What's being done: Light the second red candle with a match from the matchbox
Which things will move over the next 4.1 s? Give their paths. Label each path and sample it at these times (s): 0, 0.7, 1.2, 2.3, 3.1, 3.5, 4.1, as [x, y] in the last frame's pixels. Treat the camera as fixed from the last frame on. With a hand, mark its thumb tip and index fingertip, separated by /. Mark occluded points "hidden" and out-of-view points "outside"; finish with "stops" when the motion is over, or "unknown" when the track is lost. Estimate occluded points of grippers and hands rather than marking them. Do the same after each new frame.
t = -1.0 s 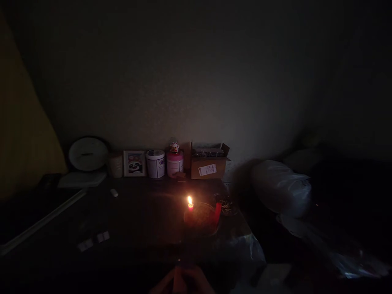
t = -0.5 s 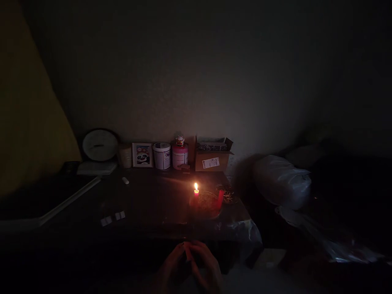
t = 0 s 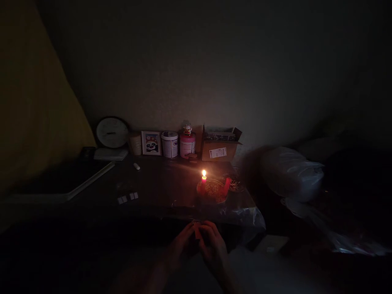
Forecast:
small red-brown matchbox: [197, 231] [196, 233] [195, 245] [193, 246] [194, 236] stops
left hand: [195, 226]/[200, 224] [194, 226]/[199, 224] [196, 232]/[199, 237] [192, 233]/[200, 230] [191, 227]/[195, 220] [190, 226]/[193, 219] [190, 225]/[192, 220]
right hand: [202, 238]/[197, 230] [198, 240]/[198, 227] [204, 236]/[201, 240] [207, 238]/[204, 239] [202, 236]/[203, 238] [200, 242]/[200, 244] [199, 242]/[200, 245]

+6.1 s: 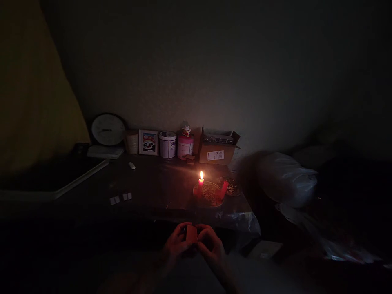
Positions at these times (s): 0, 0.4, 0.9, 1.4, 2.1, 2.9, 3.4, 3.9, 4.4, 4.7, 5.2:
small red-brown matchbox: [192, 235] [192, 235] [195, 231] [195, 231] [195, 231] [191, 227] [195, 230] [188, 226] [190, 225] stops
wooden match: hidden hidden hidden [212, 223] [204, 225] [217, 220] [206, 228] [228, 213] [233, 212] [231, 213] [231, 209]
left hand: [191, 242]/[190, 225] [194, 239]/[190, 227] [192, 231]/[191, 225] [194, 231]/[195, 225] [195, 226]/[195, 226] [191, 224]/[190, 223] [194, 224]/[192, 225] [189, 224]/[187, 223] stops
right hand: [196, 241]/[199, 244] [197, 242]/[200, 245] [206, 230]/[205, 224] [212, 226]/[214, 220] [208, 231]/[205, 229] [219, 224]/[218, 221] [208, 233]/[204, 231] [234, 216]/[233, 216] [238, 215]/[236, 216] [237, 216]/[236, 216] [237, 211]/[236, 211]

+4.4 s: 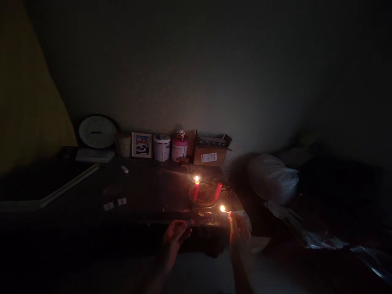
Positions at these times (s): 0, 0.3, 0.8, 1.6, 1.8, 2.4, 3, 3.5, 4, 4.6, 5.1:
wooden match: [227, 212] [225, 212] [225, 209] [228, 185] [227, 185] [225, 184] [225, 184] [227, 183] [241, 203] [237, 196] [228, 181]
right hand: [232, 214]/[230, 215] [231, 215]/[229, 214] [230, 210]/[230, 210] [234, 189]/[232, 189] [233, 188]/[231, 188] [231, 187]/[229, 187] [230, 186]/[229, 187] [232, 186]/[231, 187] [243, 200]/[245, 202] [241, 197]/[241, 197] [230, 182]/[232, 181]

